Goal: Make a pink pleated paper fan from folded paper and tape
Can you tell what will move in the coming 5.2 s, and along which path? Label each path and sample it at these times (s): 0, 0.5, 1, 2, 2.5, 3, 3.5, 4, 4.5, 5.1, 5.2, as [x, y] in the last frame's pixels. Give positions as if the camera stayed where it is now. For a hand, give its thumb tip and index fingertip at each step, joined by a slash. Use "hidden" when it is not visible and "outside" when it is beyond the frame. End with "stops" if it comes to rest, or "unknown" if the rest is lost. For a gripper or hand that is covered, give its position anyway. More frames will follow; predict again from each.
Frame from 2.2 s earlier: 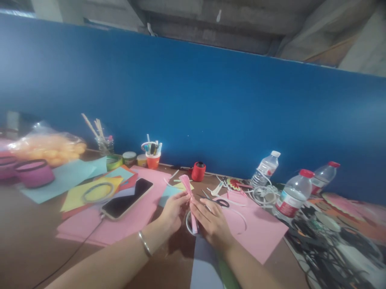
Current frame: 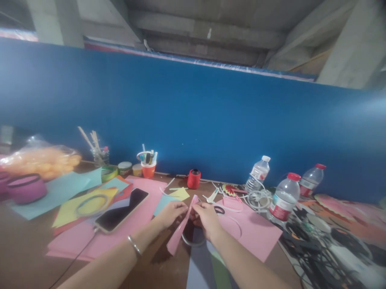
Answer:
black-handled scissors: [218, 209] [218, 209] [218, 209] [218, 209] [210, 212] [227, 204] [242, 187] [262, 171] [254, 171] [266, 180] [264, 181]
red string: hidden hidden hidden hidden hidden hidden hidden [189, 165] [203, 156] [215, 149] [214, 146]
left hand: [190, 207]/[188, 214] [182, 200]/[180, 205] [179, 207]/[177, 213] [174, 208]/[180, 212] [179, 199]/[183, 197] [189, 184]/[186, 184] [190, 181]/[187, 180] [189, 163]/[187, 162] [207, 146]/[207, 148] [216, 128]/[214, 129] [218, 124]/[216, 125]
right hand: [193, 206]/[193, 210] [180, 206]/[181, 210] [186, 200]/[184, 205] [199, 191]/[195, 191] [218, 223]/[216, 218] [216, 211]/[213, 205] [220, 197]/[222, 196] [221, 179]/[225, 184] [221, 180]/[223, 185] [221, 180]/[215, 194] [220, 181]/[210, 197]

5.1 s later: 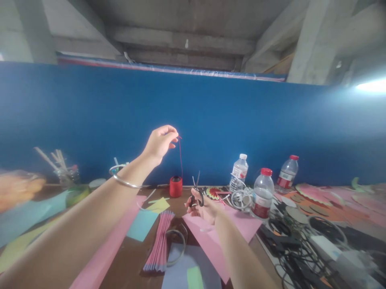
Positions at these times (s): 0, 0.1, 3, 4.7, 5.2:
red string: [180, 157] [176, 154] [139, 267] [160, 212] [172, 212]
left hand: [178, 135]/[177, 136] [176, 131]/[175, 132] [132, 232]/[131, 245] [153, 212]/[151, 218] [167, 244]/[159, 239]

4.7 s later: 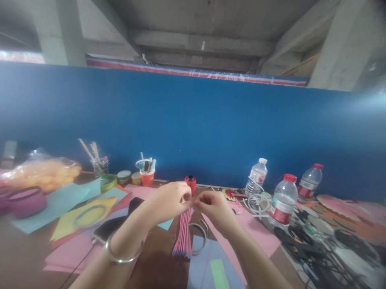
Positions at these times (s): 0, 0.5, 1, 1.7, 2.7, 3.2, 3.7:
pink pleated paper: [184, 234] [184, 232] [189, 218] [198, 194] [194, 192] stops
red string: [192, 201] [204, 202] [200, 200] [197, 193] stops
left hand: [187, 200]/[184, 206] [190, 232]/[184, 227] unknown
right hand: [197, 203]/[198, 209] [207, 196]/[207, 203] [203, 196]/[202, 201] [200, 192]/[199, 199] [204, 191]/[199, 195] [204, 193]/[202, 191] [202, 195]/[202, 191]

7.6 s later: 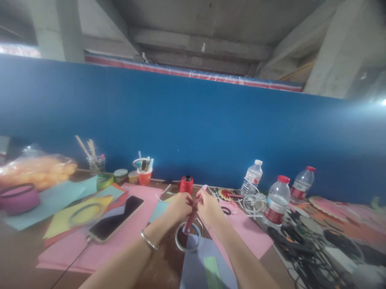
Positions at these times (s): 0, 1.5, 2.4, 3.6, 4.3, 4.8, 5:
pink pleated paper: [194, 210] [196, 202] [195, 193] [191, 191] [190, 189] [190, 224] [190, 241]
red string: [195, 205] [197, 198] [198, 193] [192, 193] [194, 191] [193, 219] [193, 231]
right hand: [202, 202]/[197, 199] [201, 198]/[199, 201] [201, 193]/[199, 197] [196, 195]/[193, 200] [198, 194]/[197, 198] [200, 218]/[199, 220] [199, 225]/[197, 228]

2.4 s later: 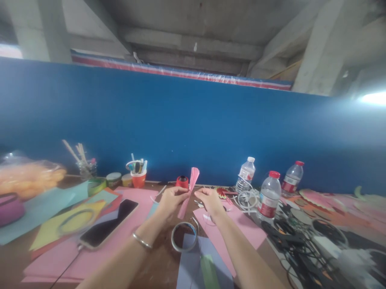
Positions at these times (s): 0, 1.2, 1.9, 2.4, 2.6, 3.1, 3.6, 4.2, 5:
pink pleated paper: [189, 193] [185, 192] [184, 190] [185, 224] [184, 242] [180, 216] [177, 189] [168, 183] [185, 221]
red string: [192, 193] [186, 193] [188, 192] [188, 220] [188, 231] [188, 209] [186, 197] [185, 191] [191, 215]
left hand: [190, 193]/[189, 191] [184, 192]/[183, 192] [184, 191]/[182, 192] [182, 226]/[185, 221] [182, 242]/[186, 238] [184, 212]/[184, 212] [178, 190]/[176, 191] [170, 183]/[168, 182] [182, 222]/[184, 218]
right hand: [196, 193]/[194, 197] [190, 195]/[187, 200] [192, 194]/[191, 199] [195, 218]/[194, 220] [194, 225]/[193, 228] [193, 211]/[191, 216] [198, 204]/[195, 209] [205, 197]/[204, 199] unknown

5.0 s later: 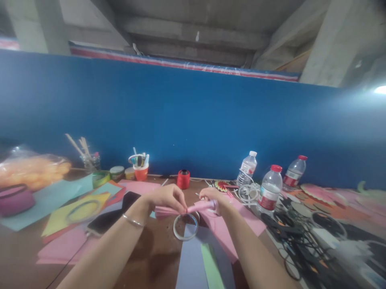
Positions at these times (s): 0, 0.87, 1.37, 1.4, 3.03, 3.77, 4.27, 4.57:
pink pleated paper: [186, 211] [179, 182] [172, 173] [172, 173] [181, 207] [173, 174] [192, 226] [182, 204]
red string: [192, 206] [186, 186] [187, 179] [187, 179] [182, 195] [184, 181] [193, 212] [187, 199]
left hand: [183, 212]/[185, 208] [182, 183]/[182, 180] [174, 175]/[174, 175] [175, 175]/[174, 176] [189, 205]/[188, 204] [174, 177]/[173, 177] [188, 228]/[190, 223] [186, 200]/[185, 201]

